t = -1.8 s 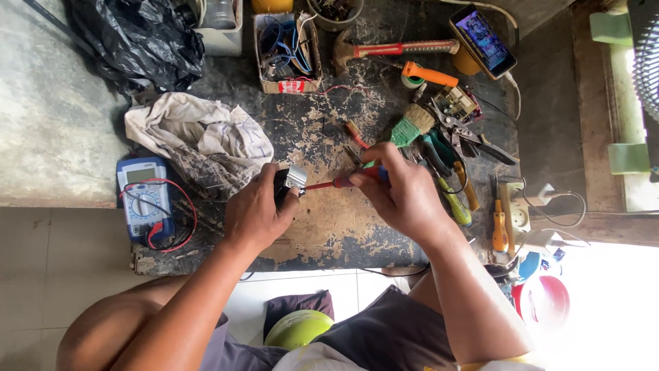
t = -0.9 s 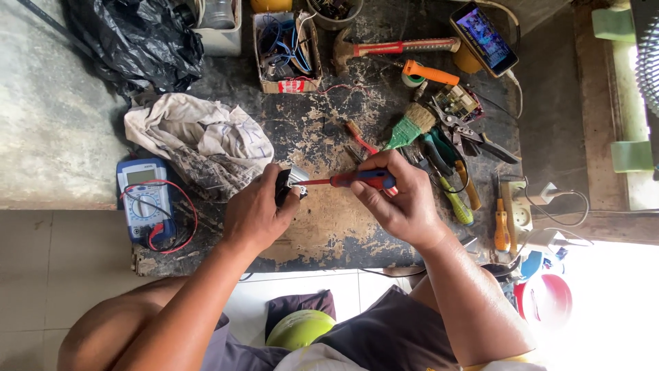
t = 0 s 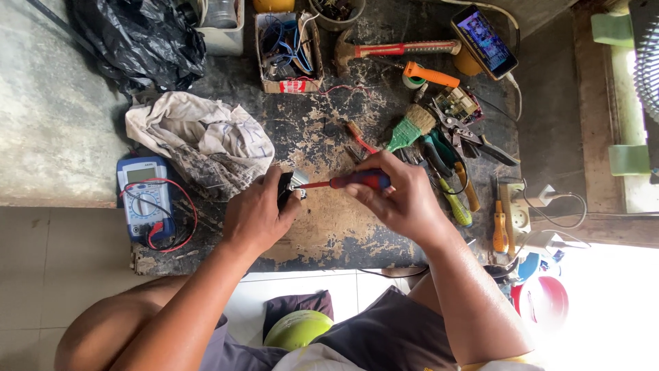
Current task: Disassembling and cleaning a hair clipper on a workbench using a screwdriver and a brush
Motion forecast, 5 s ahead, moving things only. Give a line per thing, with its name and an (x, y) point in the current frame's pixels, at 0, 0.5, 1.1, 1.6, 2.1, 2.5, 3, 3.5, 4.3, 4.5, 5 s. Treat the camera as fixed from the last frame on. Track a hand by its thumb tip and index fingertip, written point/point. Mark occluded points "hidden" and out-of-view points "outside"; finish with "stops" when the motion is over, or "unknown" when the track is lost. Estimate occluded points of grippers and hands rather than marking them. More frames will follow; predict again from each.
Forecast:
black hair clipper: (290, 185) (289, 184) (288, 166) (280, 157) (287, 153) (283, 149) (273, 148) (233, 157) (193, 222) (178, 234) (172, 250)
red and blue screwdriver: (348, 182) (345, 181) (469, 96) (470, 67) (474, 68) (482, 68) (460, 148) (497, 171) (444, 254) (443, 265) hidden
green paintbrush: (407, 132) (407, 132) (407, 132) (407, 132) (407, 132) (407, 132) (401, 141) (424, 140) (418, 158) stops
red-handled claw hammer: (387, 49) (387, 49) (387, 49) (378, 52) (379, 58) (378, 61) (376, 70) stops
orange soldering iron: (425, 74) (425, 74) (425, 74) (411, 67) (407, 67) (411, 68) (419, 81) stops
left hand: (297, 195)/(282, 184) (295, 195)/(280, 183) (296, 175)/(278, 163) (286, 162)/(273, 153) (293, 163)/(279, 152) (287, 156)/(274, 146) (281, 161)/(264, 147) (244, 165)/(231, 152) (180, 195)/(190, 181) (163, 208)/(174, 189) (158, 227)/(173, 205)
right hand: (350, 190)/(356, 176) (350, 183)/(356, 165) (457, 103)/(453, 89) (421, 79)/(418, 57) (414, 80)/(414, 67) (421, 79)/(418, 68) (403, 169)/(403, 161) (441, 170)/(419, 151) (387, 213)/(394, 204) stops

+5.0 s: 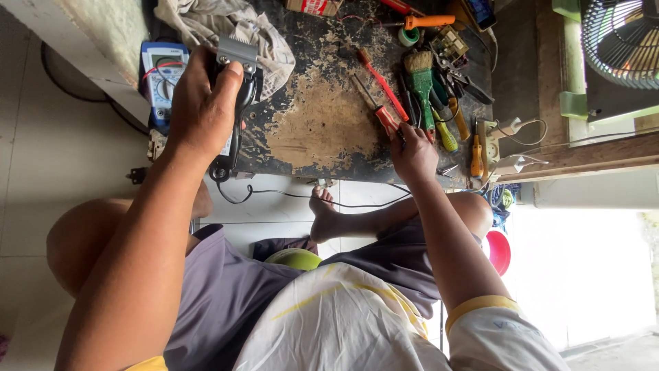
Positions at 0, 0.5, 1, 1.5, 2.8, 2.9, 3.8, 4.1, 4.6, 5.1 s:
black hair clipper: (235, 103) (236, 107) (235, 108) (245, 100) (315, 135) (313, 134) (302, 139) (298, 138) (296, 138) (284, 127)
red screwdriver with checkered grip: (385, 120) (385, 120) (385, 120) (385, 120) (385, 120) (385, 120) (385, 120) (385, 120) (385, 120) (391, 107)
left hand: (234, 67)/(237, 61) (235, 70)/(235, 65) (237, 70)/(237, 69) (243, 73)/(251, 67) (324, 138)/(310, 92) (325, 142)/(315, 91) (324, 157)/(313, 97) (317, 153)/(303, 97) (313, 150)/(299, 96) (305, 134)/(282, 78)

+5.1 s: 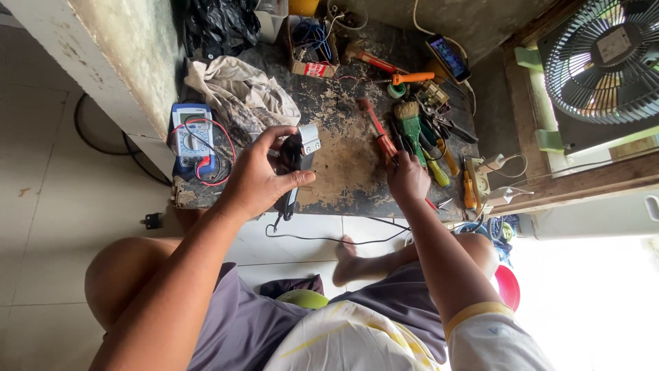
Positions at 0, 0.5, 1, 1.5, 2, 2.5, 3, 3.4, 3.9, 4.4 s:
black hair clipper: (295, 167) (299, 160) (305, 163) (311, 162) (300, 166) (280, 158) (304, 149) (330, 170) (297, 133) (256, 132)
red and blue screwdriver: (430, 204) hidden hidden hidden hidden hidden (425, 132) (338, 113) (311, 60) (255, 41)
green paintbrush: (410, 128) (410, 128) (410, 128) (410, 128) (410, 128) (414, 127) (413, 93) (352, 71) (358, 111) (383, 129)
red screwdriver with checkered grip: (386, 147) (392, 136) (393, 135) (393, 133) (394, 132) (390, 138) stops
left hand: (313, 172)/(293, 127) (316, 168)/(296, 124) (322, 171)/(302, 129) (327, 172)/(310, 130) (317, 174)/(298, 132) (297, 156)/(272, 130) (317, 127)/(308, 131) (339, 176)/(335, 168) (275, 125)/(315, 108) (225, 144)/(279, 126)
right hand: (389, 165)/(397, 160) (393, 153)/(401, 150) (394, 152)/(401, 150) (394, 152)/(400, 148) (397, 151)/(402, 147) (417, 161)/(426, 159) (407, 128)/(403, 117) (344, 113)/(342, 99) (369, 122)/(367, 120) (396, 137)/(397, 133)

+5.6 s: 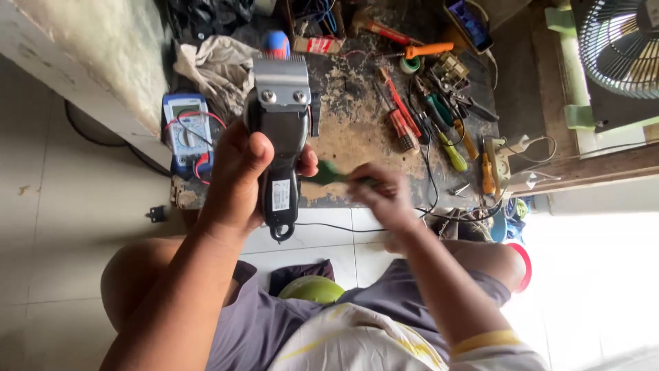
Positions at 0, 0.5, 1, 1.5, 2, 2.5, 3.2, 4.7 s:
black hair clipper: (281, 139) (291, 122) (293, 115) (287, 119) (291, 125) (299, 128) (302, 131) (310, 131)
red and blue screwdriver: (276, 47) (282, 34) (281, 28) (276, 32) (276, 47) (285, 52) (291, 53) (300, 60)
green paintbrush: (329, 175) (348, 149) (370, 178) (395, 181) (405, 115) (415, 178) (416, 159) (421, 181)
left hand: (263, 145)/(294, 125) (281, 114)/(298, 106) (287, 94)/(294, 104) (286, 102)/(291, 106) (293, 105)/(295, 111) (303, 109)/(303, 110) (307, 110)/(306, 112) (312, 119)/(314, 116)
right hand: (351, 186)/(347, 180) (367, 163)/(369, 161) (387, 196)/(386, 189) (413, 195)/(411, 188) (424, 117)/(420, 121) (436, 183)/(434, 183) (433, 170)/(432, 169) (433, 209)/(422, 199)

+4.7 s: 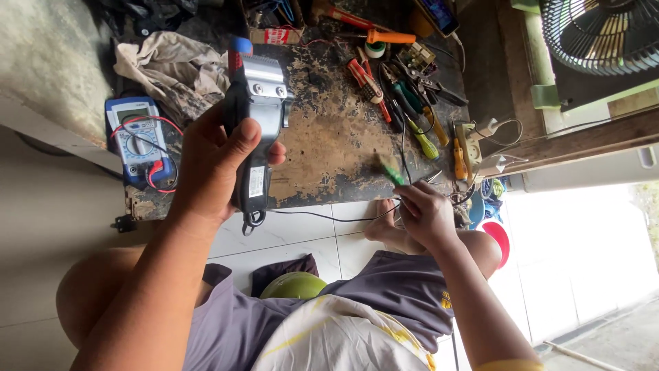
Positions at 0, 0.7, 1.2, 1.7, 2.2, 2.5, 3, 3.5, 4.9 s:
black hair clipper: (258, 136) (258, 134) (250, 141) (244, 144) (253, 138) (250, 128) (262, 115) (251, 110) (228, 108)
red and blue screwdriver: (238, 60) (235, 78) (233, 82) (227, 91) (235, 90) (231, 77) (244, 81) (229, 86) (217, 85)
green paintbrush: (392, 174) (360, 169) (348, 175) (322, 180) (297, 114) (380, 167) (365, 148) (290, 120) (391, 162)
left hand: (255, 125)/(265, 118) (280, 110)/(262, 117) (279, 121)/(261, 127) (275, 129)/(254, 135) (281, 126)/(259, 130) (279, 121)/(252, 118) (283, 128)/(252, 107) (267, 122)/(240, 108) (240, 128)/(212, 102)
right hand: (406, 202)/(395, 193) (381, 192)/(370, 187) (362, 185)/(361, 179) (340, 190)/(338, 183) (306, 119)/(313, 112) (400, 171)/(403, 167) (386, 154)/(391, 150) (304, 128)/(309, 117) (404, 169)/(410, 166)

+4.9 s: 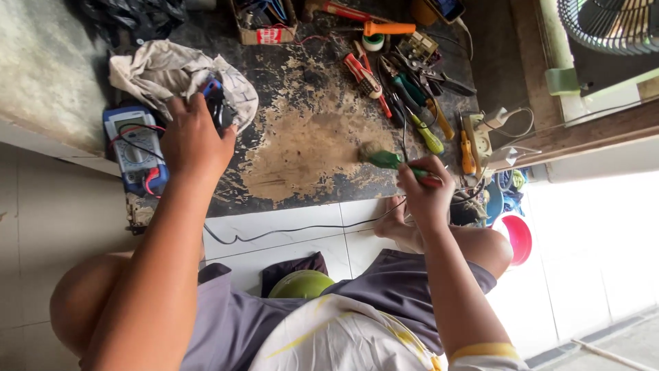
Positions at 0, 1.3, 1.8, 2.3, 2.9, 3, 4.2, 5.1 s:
black hair clipper: (217, 111) (211, 129) stops
red and blue screwdriver: (208, 89) (197, 106) stops
green paintbrush: (387, 160) (423, 145) (367, 162) (394, 173) (389, 186) (382, 182) (395, 163) (398, 169)
black power cord: (324, 227) (304, 163) (245, 170) (253, 174) (276, 167) (276, 166) (251, 174) (288, 169)
left hand: (231, 132)/(201, 106) (328, 101)/(328, 77) (254, 111)/(258, 90) (258, 138)/(256, 114) (283, 175)/(277, 138) (284, 174)/(275, 140) (254, 127)/(246, 107) (297, 176)/(287, 144)
right hand: (401, 167)/(407, 163) (434, 147)/(439, 149) (379, 174)/(384, 171) (410, 179)/(414, 173) (409, 190)/(411, 185) (402, 192)/(407, 184) (417, 176)/(423, 171) (407, 184)/(414, 177)

